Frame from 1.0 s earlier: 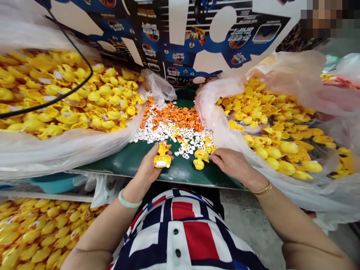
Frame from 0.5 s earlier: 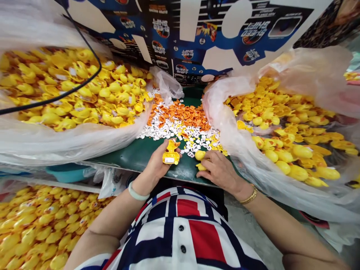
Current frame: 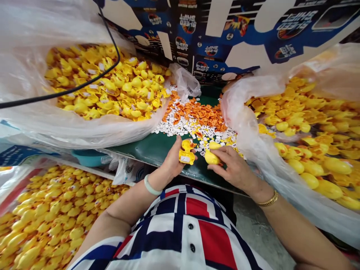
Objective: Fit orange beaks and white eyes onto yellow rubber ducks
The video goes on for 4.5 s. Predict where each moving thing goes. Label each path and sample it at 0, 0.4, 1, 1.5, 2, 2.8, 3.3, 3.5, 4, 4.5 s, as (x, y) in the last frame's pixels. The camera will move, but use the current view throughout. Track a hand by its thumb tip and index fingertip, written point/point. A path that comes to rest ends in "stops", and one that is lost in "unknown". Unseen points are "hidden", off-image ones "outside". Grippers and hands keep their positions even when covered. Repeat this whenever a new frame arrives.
yellow duck half with beak and white insert: (187, 153) (189, 153) (191, 156) (194, 155) (190, 153) (188, 152) (190, 156) (189, 156) (191, 162) hidden
plain yellow duck half shell: (212, 154) (193, 152) (192, 157) (195, 155) (192, 154) (189, 154) (190, 155) (188, 156) (192, 162) hidden
left hand: (178, 134)/(193, 141) (179, 136)/(197, 143) (194, 142)/(200, 146) (194, 164)/(195, 144) (193, 157)/(189, 140) (189, 139)/(190, 137) (191, 159)/(196, 146) (195, 162)/(194, 147) (198, 165)/(196, 156) (96, 171)/(88, 168)
right hand: (208, 167)/(206, 154) (192, 163)/(188, 153) (193, 165)/(190, 153) (192, 162)/(192, 150) (186, 167)/(192, 147) (194, 161)/(192, 148) (198, 161)/(195, 155) (197, 163)/(195, 157) (193, 161)/(194, 160) (201, 131)/(201, 133)

